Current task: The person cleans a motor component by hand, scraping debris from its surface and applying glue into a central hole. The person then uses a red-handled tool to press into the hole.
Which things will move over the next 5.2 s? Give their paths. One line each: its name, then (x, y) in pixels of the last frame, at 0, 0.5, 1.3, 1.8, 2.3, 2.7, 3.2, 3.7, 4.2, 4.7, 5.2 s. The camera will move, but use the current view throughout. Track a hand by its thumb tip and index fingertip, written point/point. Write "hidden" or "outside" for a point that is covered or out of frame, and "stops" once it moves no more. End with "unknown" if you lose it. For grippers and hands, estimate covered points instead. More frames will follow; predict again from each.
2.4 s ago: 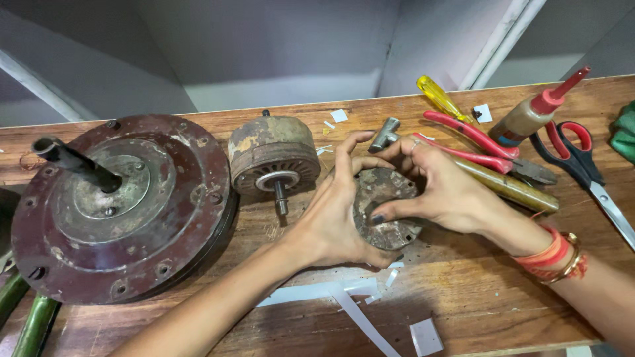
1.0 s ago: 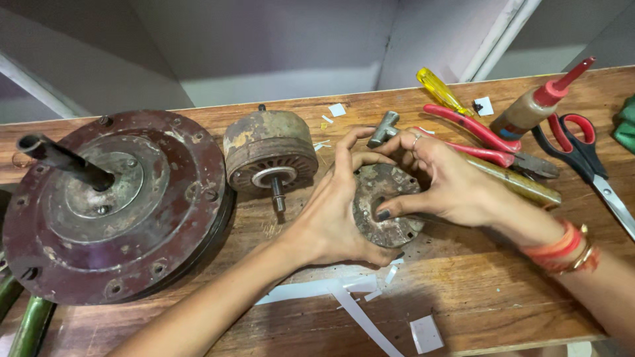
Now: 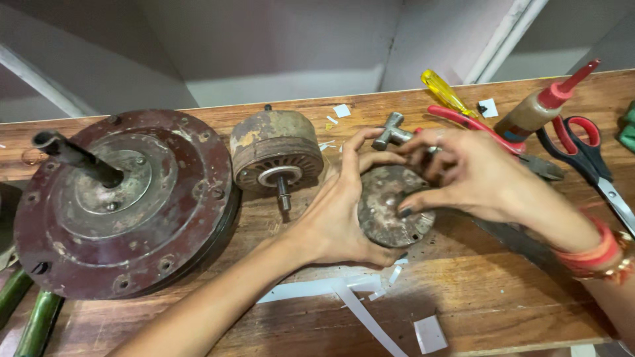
small dark piece of sandpaper: (404, 205) (394, 199) (381, 217) (393, 214) (397, 213) (395, 215) (392, 218) (388, 225) (390, 222) (401, 208) (395, 219)
left hand: (393, 258)/(377, 129) (401, 252)/(380, 125) (394, 260)/(373, 131) (394, 263)/(380, 131) (392, 265)/(384, 137) stops
right hand: (403, 208)/(400, 162) (410, 203)/(394, 191) (392, 213)/(371, 157) (400, 211)/(378, 153) (403, 208)/(379, 155) (402, 209)/(380, 156) (394, 210)/(377, 156) (397, 215)/(386, 158) (403, 214)/(387, 160) (405, 205)/(384, 158) (404, 212)/(380, 157)

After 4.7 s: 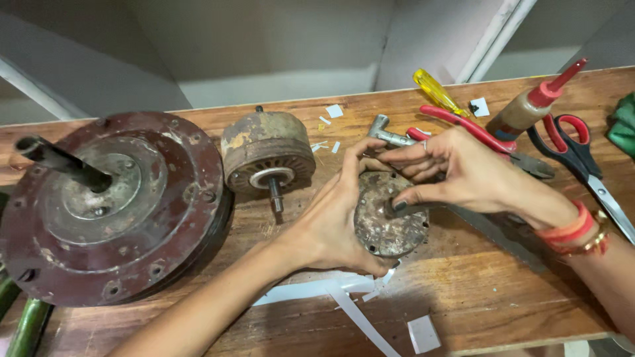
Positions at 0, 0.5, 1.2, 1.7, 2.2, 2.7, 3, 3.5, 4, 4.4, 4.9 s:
round rusty metal motor end cover: (390, 213) (388, 214) (390, 215) (389, 216) (391, 217) (391, 216) (390, 216) (392, 218) (390, 208) (378, 194) (389, 191)
small dark piece of sandpaper: (395, 208) (389, 219) (394, 216) (392, 219) (378, 230) (379, 227) (374, 230) (393, 221) (398, 203) (413, 198) (443, 150)
left hand: (387, 270)/(378, 139) (387, 271)/(376, 141) (385, 273)/(376, 141) (384, 273)/(377, 143) (389, 272)/(379, 141) (387, 274)/(378, 144) (389, 273)/(379, 142) (387, 273)/(380, 145) (394, 259)/(370, 137) (388, 243)/(361, 139) (375, 206)/(434, 177)
right hand: (398, 205)/(377, 158) (397, 212)/(373, 157) (399, 211)/(373, 163) (397, 211)/(373, 160) (389, 219)/(379, 161) (392, 221)/(379, 163) (390, 224)/(383, 167) (401, 217)/(381, 165) (402, 200)/(376, 153) (404, 181)/(409, 171) (442, 121)/(446, 110)

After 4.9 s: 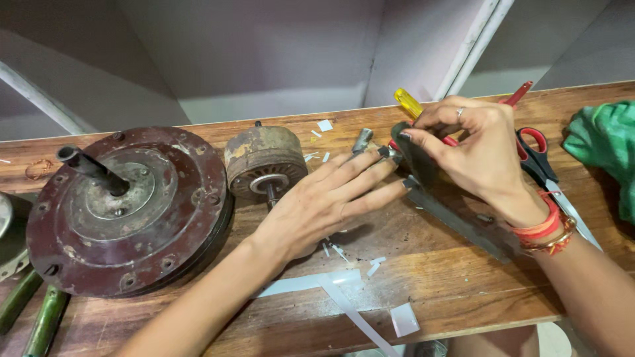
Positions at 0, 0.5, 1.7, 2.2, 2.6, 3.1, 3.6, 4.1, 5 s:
round rusty metal motor end cover: (369, 188) hidden (361, 200) (362, 202) (362, 203) stops
small dark piece of sandpaper: (414, 154) (411, 151) (390, 215) (386, 220) (390, 217) (384, 221) (380, 223) (391, 221) (393, 223)
left hand: (358, 202)/(405, 176) (355, 194)/(393, 168) (363, 248)/(348, 147) (362, 248)/(352, 149) (362, 250)/(351, 151) (364, 250)/(353, 151) (362, 252)/(354, 156) stops
right hand: (412, 130)/(415, 120) (416, 127)/(418, 119) (384, 213)/(368, 173) (383, 211)/(357, 172) (388, 209)/(363, 174) (378, 212)/(361, 176) (377, 216)/(362, 180) (387, 211)/(361, 176) (384, 216)/(364, 182)

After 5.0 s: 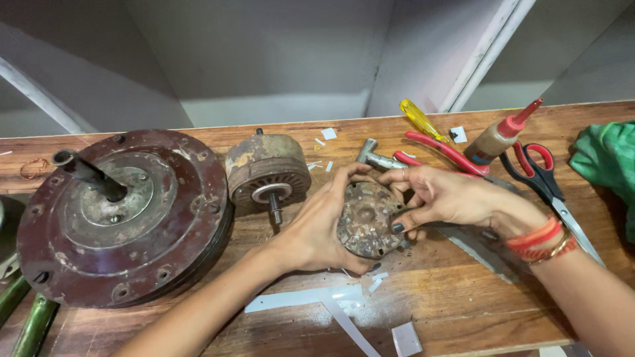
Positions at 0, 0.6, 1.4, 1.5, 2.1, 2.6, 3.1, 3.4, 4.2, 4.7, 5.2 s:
small dark piece of sandpaper: (402, 235) (396, 235) (400, 237) (405, 235) (394, 239) (404, 240) (405, 240) (407, 244) (408, 242) (409, 246) (413, 254)
right hand: (394, 228)/(373, 191) (389, 229)/(374, 196) (392, 227)/(377, 196) (396, 223)/(375, 192) (382, 231)/(378, 199) (391, 227)/(374, 195) (395, 224)/(376, 194) (399, 233)/(375, 197) (402, 232)/(374, 195) (403, 237)/(375, 197) (406, 250)/(373, 200)

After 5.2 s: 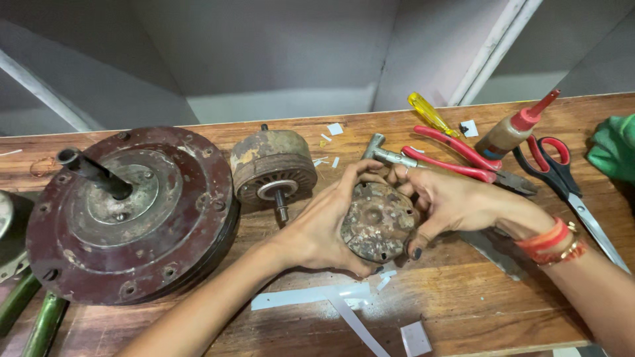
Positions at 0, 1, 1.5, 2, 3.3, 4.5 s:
round rusty metal motor end cover: (377, 220) (389, 170) (379, 186) (375, 192) (370, 201) (367, 201)
small dark piece of sandpaper: (416, 252) (440, 146) (466, 128) (435, 141) (385, 217) (361, 206)
left hand: (370, 274)/(375, 162) (364, 210)/(407, 177) (377, 197)/(369, 140) (342, 160)/(339, 151) (377, 251)/(363, 163) (377, 248)/(360, 163)
right hand: (409, 248)/(375, 197) (445, 148)/(434, 115) (464, 119)/(454, 97) (432, 143)/(414, 120) (387, 201)/(366, 192) (381, 212)/(365, 210)

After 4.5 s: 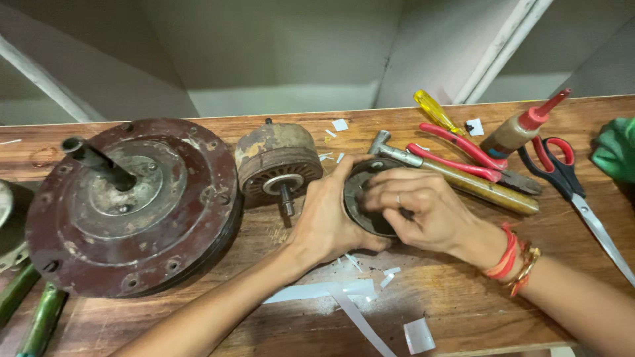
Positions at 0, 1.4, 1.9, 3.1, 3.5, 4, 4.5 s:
small dark piece of sandpaper: (369, 202) (369, 192) (368, 205) (367, 193) (368, 197) (376, 208) (384, 207)
left hand: (385, 245)/(370, 159) (385, 246)/(371, 160) (388, 250)/(374, 159) (392, 247)/(366, 164) (389, 246)/(358, 171) stops
right hand: (389, 209)/(374, 206) (391, 202)/(376, 198) (392, 214)/(383, 215) (393, 211)/(371, 198) (396, 216)/(379, 202) (399, 220)/(384, 212) (410, 208)/(394, 201)

